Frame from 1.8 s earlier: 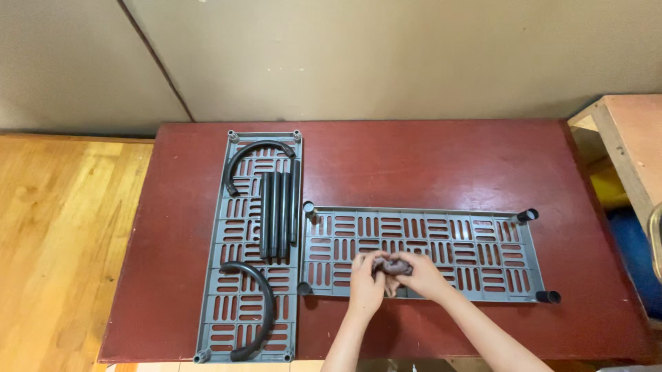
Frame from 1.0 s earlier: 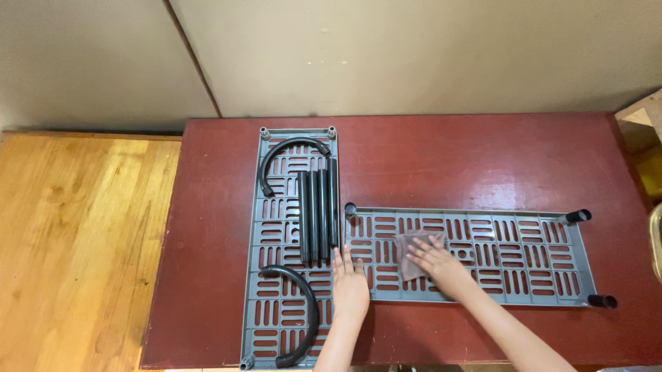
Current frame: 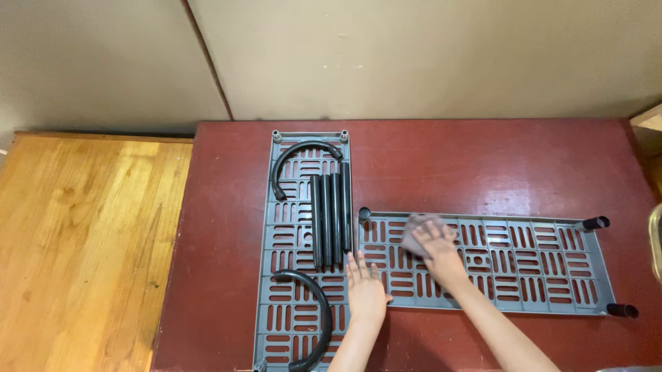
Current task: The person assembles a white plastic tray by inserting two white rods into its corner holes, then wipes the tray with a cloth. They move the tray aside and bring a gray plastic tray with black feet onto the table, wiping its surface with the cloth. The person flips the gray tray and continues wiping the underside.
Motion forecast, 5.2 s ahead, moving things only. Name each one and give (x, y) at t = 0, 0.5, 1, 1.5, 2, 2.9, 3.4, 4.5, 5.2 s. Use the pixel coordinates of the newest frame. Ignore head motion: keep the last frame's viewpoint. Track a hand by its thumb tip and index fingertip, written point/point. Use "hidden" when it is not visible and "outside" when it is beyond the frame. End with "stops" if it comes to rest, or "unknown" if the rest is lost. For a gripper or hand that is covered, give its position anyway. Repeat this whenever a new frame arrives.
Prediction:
gray-brown cloth: (423, 234) (466, 236) (535, 233) (555, 243) (570, 250) (519, 251) (526, 245) (545, 250) (511, 253)
left hand: (391, 299)/(371, 261) (389, 298)/(370, 262) (412, 287)/(379, 260) (439, 292)/(428, 262) (434, 291)/(426, 261) stops
right hand: (427, 252)/(417, 229) (467, 253)/(458, 229) (537, 246)/(546, 222) (561, 265)/(548, 238) (573, 275)/(573, 247) (523, 278)/(518, 253) (526, 266)/(524, 243) (547, 275)/(544, 249) (515, 274)/(509, 250)

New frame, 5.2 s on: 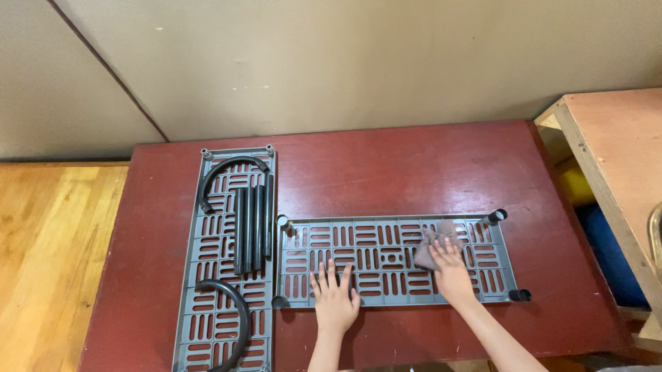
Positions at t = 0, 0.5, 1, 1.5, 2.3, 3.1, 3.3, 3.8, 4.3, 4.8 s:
gray slotted plastic tray with black feet: (392, 259) (392, 259) (392, 259) (392, 259) (395, 252) (397, 241) (398, 237) (399, 240) (400, 240) (404, 228)
gray-brown cloth: (434, 247) (448, 239) (454, 242) (460, 247) (441, 265) (455, 246) (471, 238) (469, 230) (577, 228) (533, 252)
left hand: (351, 291)/(346, 263) (352, 290)/(332, 263) (360, 289)/(332, 264) (360, 318)/(333, 266) (356, 296)/(333, 271) (304, 257)/(250, 240) (282, 237)/(262, 221) (274, 224)/(265, 227) (268, 219)/(262, 226) (268, 224)/(263, 215)
right hand: (439, 266)/(432, 244) (448, 263)/(445, 238) (458, 266)/(452, 242) (462, 272)/(460, 249) (427, 284)/(438, 263) (448, 258)/(445, 239) (455, 247)/(468, 229) (453, 227)/(471, 227) (596, 221)/(599, 204) (533, 228)/(535, 209)

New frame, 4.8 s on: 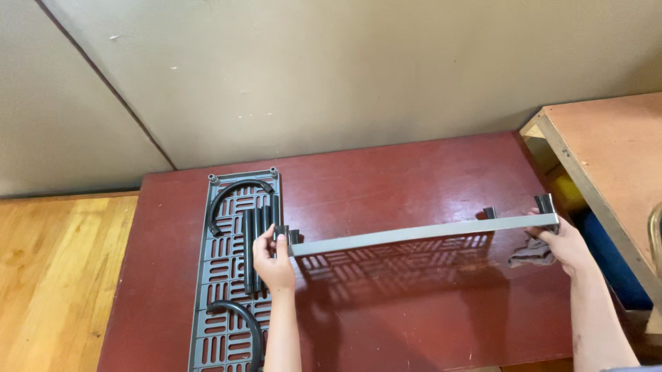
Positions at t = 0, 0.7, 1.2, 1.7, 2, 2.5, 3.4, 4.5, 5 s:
gray slotted plastic tray with black feet: (409, 236) (401, 254) (398, 252) (399, 258) (397, 256) (401, 255) stops
gray-brown cloth: (534, 253) (516, 247) (501, 243) (501, 247) (498, 244) (406, 250) (422, 216) (447, 240) (404, 251)
left hand: (280, 235)/(275, 227) (301, 247)/(280, 220) (322, 259)/(301, 226) (325, 261)/(307, 236) (324, 259)/(304, 238) (391, 276)/(359, 241) (368, 294)/(359, 258) stops
right hand: (531, 230)/(531, 212) (509, 222)/(519, 221) (497, 227)/(512, 212) (496, 237)/(507, 220) (495, 228)/(505, 221) (409, 242)/(410, 230) (413, 230)/(425, 219) (467, 265)/(446, 242) (415, 274)/(401, 252)

